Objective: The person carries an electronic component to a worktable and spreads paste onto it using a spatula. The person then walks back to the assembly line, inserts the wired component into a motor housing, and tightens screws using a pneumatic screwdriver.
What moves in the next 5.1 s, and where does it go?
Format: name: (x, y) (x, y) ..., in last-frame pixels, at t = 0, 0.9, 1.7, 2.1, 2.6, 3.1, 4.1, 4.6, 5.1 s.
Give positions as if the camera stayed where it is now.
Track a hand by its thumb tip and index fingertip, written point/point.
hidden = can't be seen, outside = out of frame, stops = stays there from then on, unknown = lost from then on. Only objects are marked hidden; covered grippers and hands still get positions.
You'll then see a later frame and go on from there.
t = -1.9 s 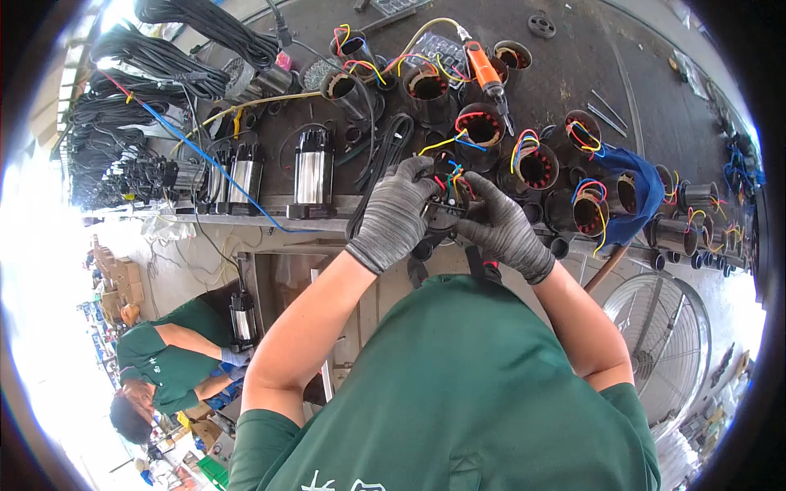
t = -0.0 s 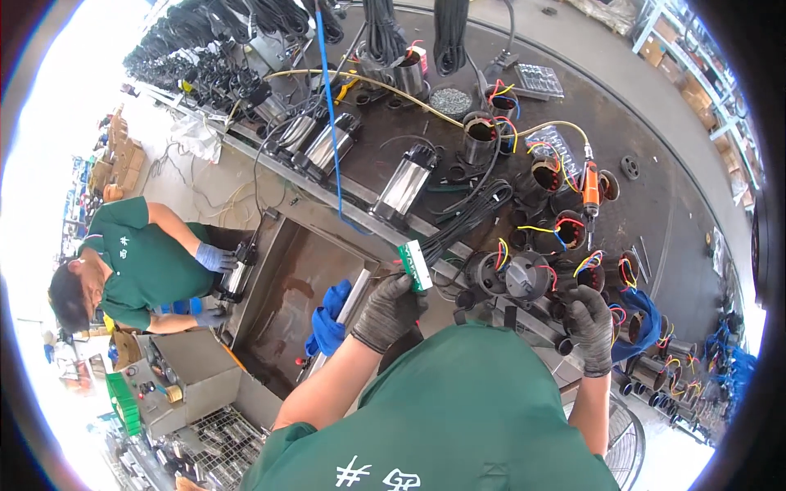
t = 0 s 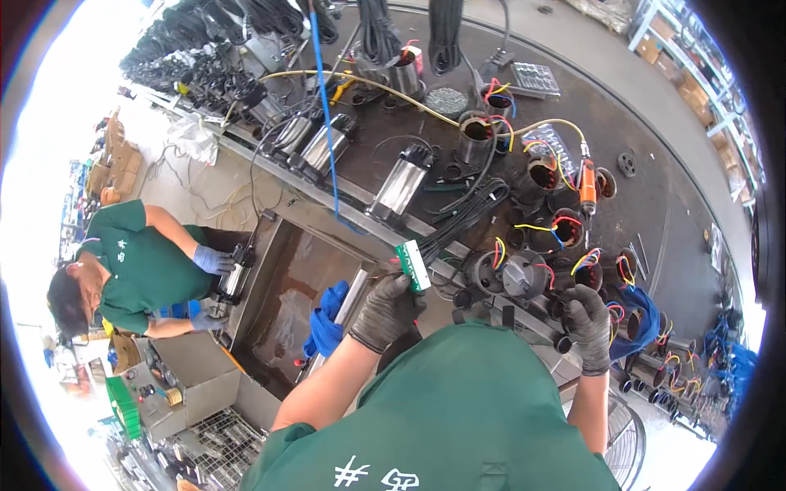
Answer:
green circuit board with metal heat sink and colored wires: (413, 265) (516, 270) (522, 275) (520, 277) (519, 287) (473, 269) (522, 310) (531, 302) (527, 280)
left hand: (403, 280)/(414, 270) (499, 272)/(514, 264) (504, 273)/(515, 266) (502, 273)/(513, 268) (504, 271)/(525, 271) (481, 286)/(465, 256) (520, 326)/(513, 292) (522, 315)/(540, 294) (517, 296)/(520, 253)
right hand: (572, 303)/(573, 289) (540, 284)/(531, 270) (531, 290)/(530, 270) (535, 286)/(531, 269) (534, 284)/(529, 269) (566, 301)/(567, 284) (569, 318)/(570, 285) (550, 326)/(545, 310) (554, 296)/(550, 286)

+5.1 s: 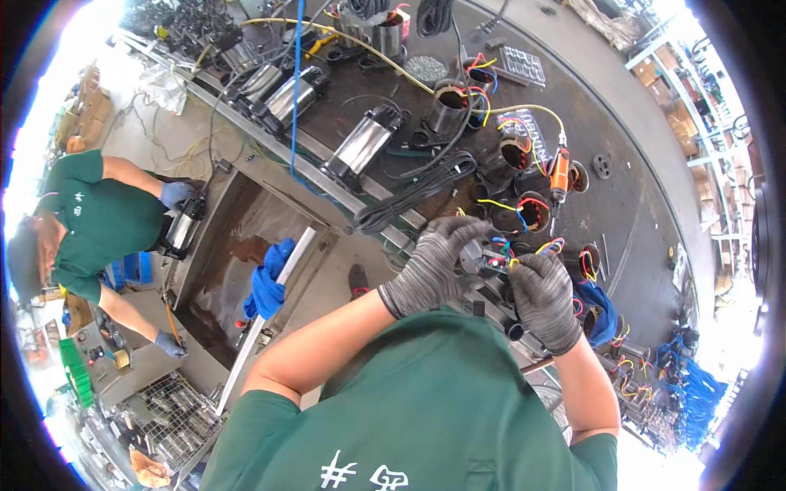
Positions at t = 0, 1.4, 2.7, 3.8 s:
green circuit board with metal heat sink and colored wires: (489, 258) (485, 244) (543, 259) (599, 204)
left hand: (476, 274)/(485, 228) (476, 279)/(475, 225) (473, 278)/(466, 223) (438, 268)/(433, 227)
right hand: (516, 280)/(513, 268) (506, 258)/(504, 250) (562, 270)/(548, 261) (605, 218)/(593, 193)

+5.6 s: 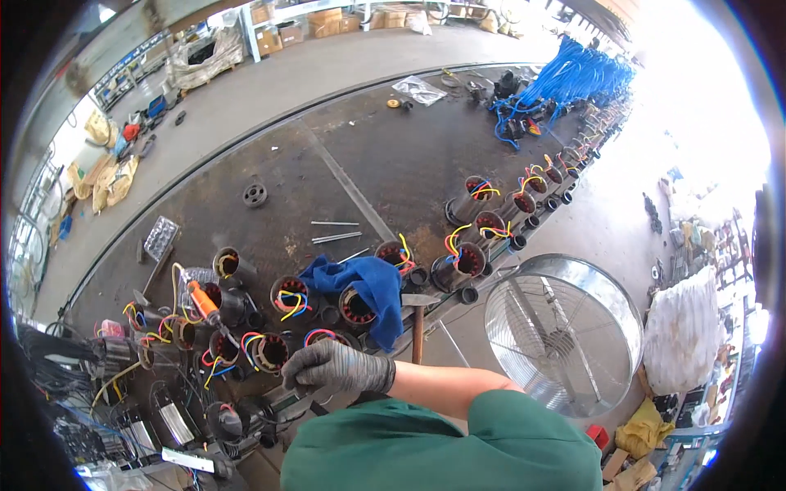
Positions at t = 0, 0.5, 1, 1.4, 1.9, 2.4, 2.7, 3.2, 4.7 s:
green circuit board with metal heat sink and colored wires: (188, 460) (218, 476) outside outside hidden hidden hidden hidden hidden
left hand: (192, 464)/(203, 463) (223, 482)/(231, 466) outside outside unknown
right hand: (302, 382)/(285, 379) (288, 438)/(272, 433) outside outside unknown

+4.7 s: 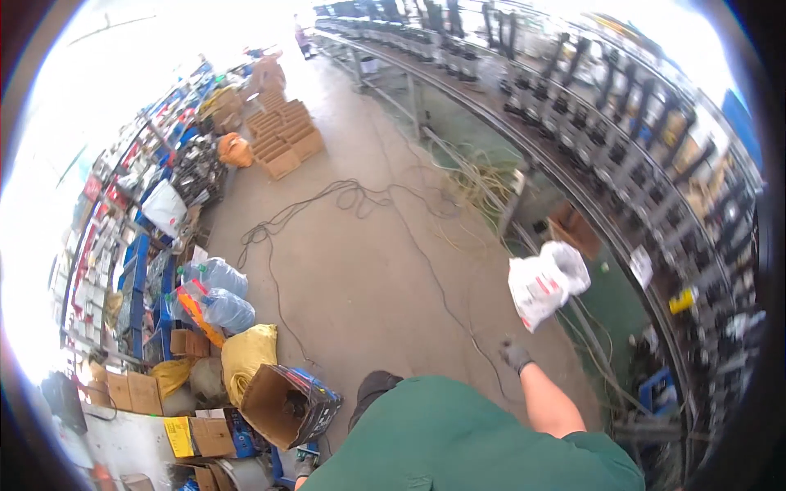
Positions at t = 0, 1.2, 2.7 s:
green circuit board with metal heat sink and colored wires: (306, 455) hidden (285, 103)
left hand: (306, 453)/(308, 455) (298, 206)/(297, 210) (287, 101)/(286, 103)
right hand: (493, 356)/(495, 351) (408, 133)/(411, 133) (350, 77)/(355, 79)

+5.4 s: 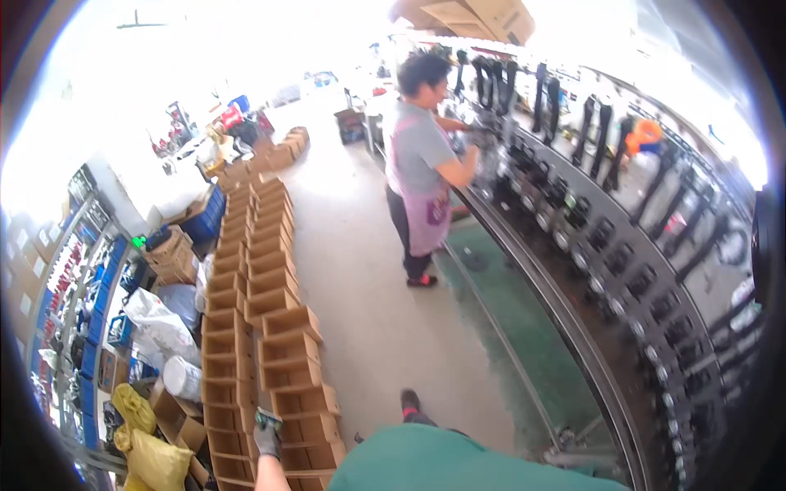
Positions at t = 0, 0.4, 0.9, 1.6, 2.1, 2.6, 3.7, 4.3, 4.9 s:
green circuit board with metal heat sink and colored wires: (268, 420) (248, 329) (243, 259) (252, 254) (237, 177) (240, 188) (185, 158) (164, 177) (154, 189)
left hand: (270, 434)/(270, 432) (288, 404)/(287, 409) (244, 259)/(245, 261) (254, 252)/(256, 255) (239, 176)/(239, 178) (241, 186)/(242, 189) (186, 157)/(184, 160) (164, 175)/(164, 179) (154, 187)/(155, 191)
right hand: (533, 468)/(535, 470) (387, 285)/(396, 288) (357, 214)/(357, 222) (325, 149)/(327, 154) (326, 161)/(327, 163) (303, 138)/(303, 138) (223, 154)/(224, 154) (194, 171)/(196, 171) (156, 192)/(157, 193)

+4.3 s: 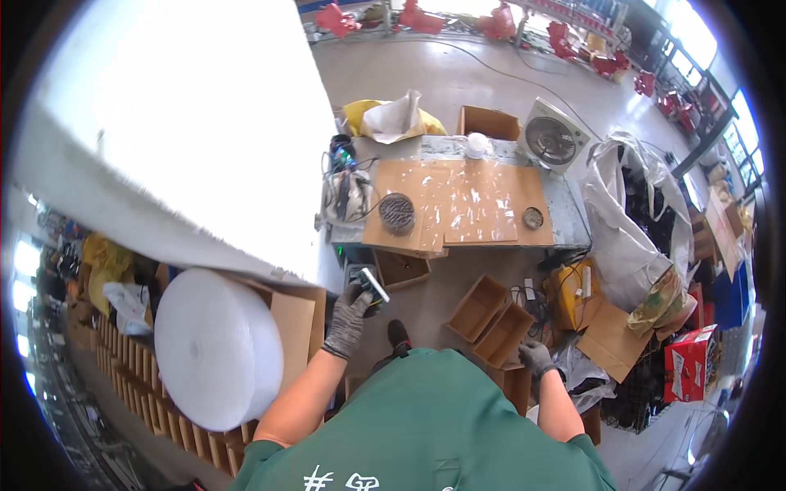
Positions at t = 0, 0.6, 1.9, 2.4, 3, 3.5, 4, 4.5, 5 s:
green circuit board with metal heat sink and colored wires: (372, 287) (342, 229) (394, 178) (438, 132) (441, 132) (441, 132) (439, 134) (434, 136) (428, 126)
pink spatula: hidden (498, 157) (489, 150) (494, 111) (468, 110) (468, 111) (469, 108) (464, 112) (456, 115)
left hand: (369, 293)/(370, 285) (347, 229)/(341, 236) (400, 170)/(387, 185) (431, 127)/(434, 132) (435, 124)/(439, 132) (435, 124)/(439, 132) (431, 126)/(435, 134) (425, 129)/(431, 134) (421, 123)/(429, 127)
right hand: (519, 344)/(519, 348) (488, 163)/(492, 165) (498, 150)/(496, 154) (513, 113)/(507, 113) (490, 106)/(487, 105) (490, 106)/(487, 106) (491, 104)/(488, 103) (488, 109)/(485, 108) (485, 120)/(481, 113)

